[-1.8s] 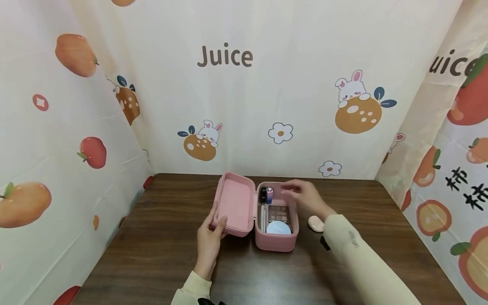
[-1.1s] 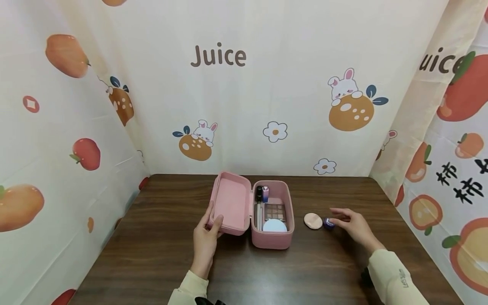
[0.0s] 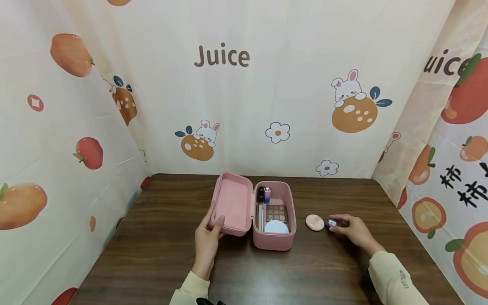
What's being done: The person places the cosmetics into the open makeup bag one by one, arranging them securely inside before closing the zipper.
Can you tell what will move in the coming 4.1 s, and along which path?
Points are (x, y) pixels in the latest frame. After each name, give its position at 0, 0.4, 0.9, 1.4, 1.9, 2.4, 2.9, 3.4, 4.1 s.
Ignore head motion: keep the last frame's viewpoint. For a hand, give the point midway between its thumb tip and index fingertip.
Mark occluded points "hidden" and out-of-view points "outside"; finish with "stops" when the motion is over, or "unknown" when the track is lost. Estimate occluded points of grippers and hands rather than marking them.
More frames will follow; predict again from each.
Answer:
small purple cosmetic jar: (331, 225) (326, 218) (303, 205) (278, 214) (275, 223) stops
right hand: (331, 224) (327, 217) (303, 204) (278, 215) (273, 225) (273, 226) (274, 226) (281, 208) (313, 219)

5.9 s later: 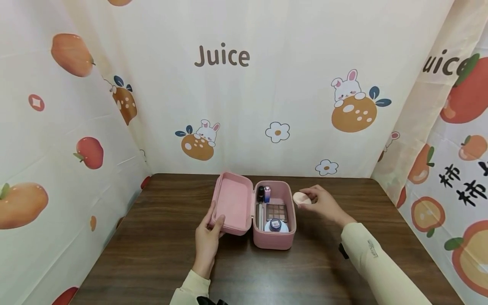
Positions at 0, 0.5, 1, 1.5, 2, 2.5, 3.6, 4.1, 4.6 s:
pink makeup case with silver handle: (258, 214) (258, 214) (259, 214) (259, 214) (259, 213) (259, 213) (264, 212) (271, 208) (275, 209)
round beige powder puff: (301, 199) (282, 197) (277, 202) (274, 208) (273, 210) (279, 211) (279, 211) (279, 211) hidden
left hand: (218, 210) (218, 210) (219, 209) (219, 209) (219, 209) (219, 209) (240, 212) (269, 213) (283, 224)
right hand: (300, 201) (280, 198) (274, 205) (273, 211) (274, 214) (273, 196) (289, 186) (294, 181) (296, 180)

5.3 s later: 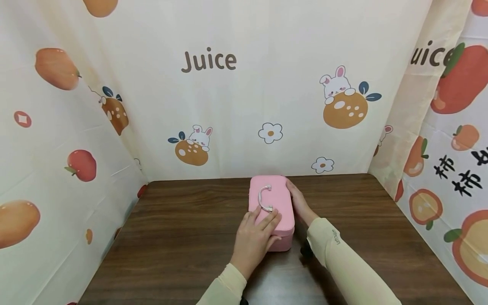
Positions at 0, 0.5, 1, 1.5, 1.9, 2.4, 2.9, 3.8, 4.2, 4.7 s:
left hand: (282, 228) (261, 224) (257, 227) (256, 225) (249, 221) (248, 226) (258, 243) (291, 245) (289, 246) (283, 246)

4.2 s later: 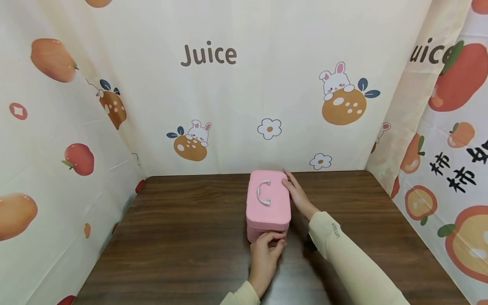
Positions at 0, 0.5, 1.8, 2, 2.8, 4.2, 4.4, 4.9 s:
left hand: (287, 241) (281, 240) (232, 208) (233, 211) (234, 218) (276, 227) (276, 227) (261, 226)
right hand: (284, 175) (284, 176) (288, 208) (288, 207) (288, 207) (291, 199) (291, 200) (285, 209)

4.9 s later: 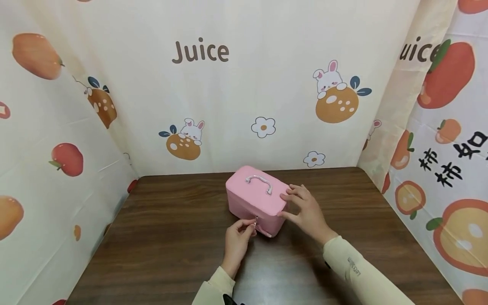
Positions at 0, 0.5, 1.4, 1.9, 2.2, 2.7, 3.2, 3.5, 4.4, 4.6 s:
left hand: (256, 225) (242, 219) (255, 234) (251, 233) (252, 233) (256, 234) (253, 235) (250, 234) (247, 228) (249, 228)
right hand: (279, 207) (264, 218) (262, 215) (276, 206) (275, 207) (265, 213) (275, 200) (275, 199) (266, 209) (265, 210)

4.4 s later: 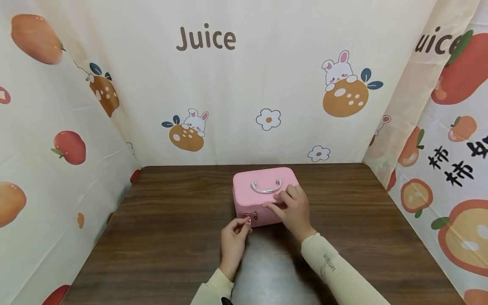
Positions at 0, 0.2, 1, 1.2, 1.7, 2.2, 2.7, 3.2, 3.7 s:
left hand: (250, 222) (252, 222) (242, 215) (237, 205) (233, 184) (245, 180) (277, 223) (249, 215) (236, 203)
right hand: (270, 204) (268, 205) (284, 186) (293, 172) (294, 189) (291, 194) (269, 168) (284, 174) (286, 170)

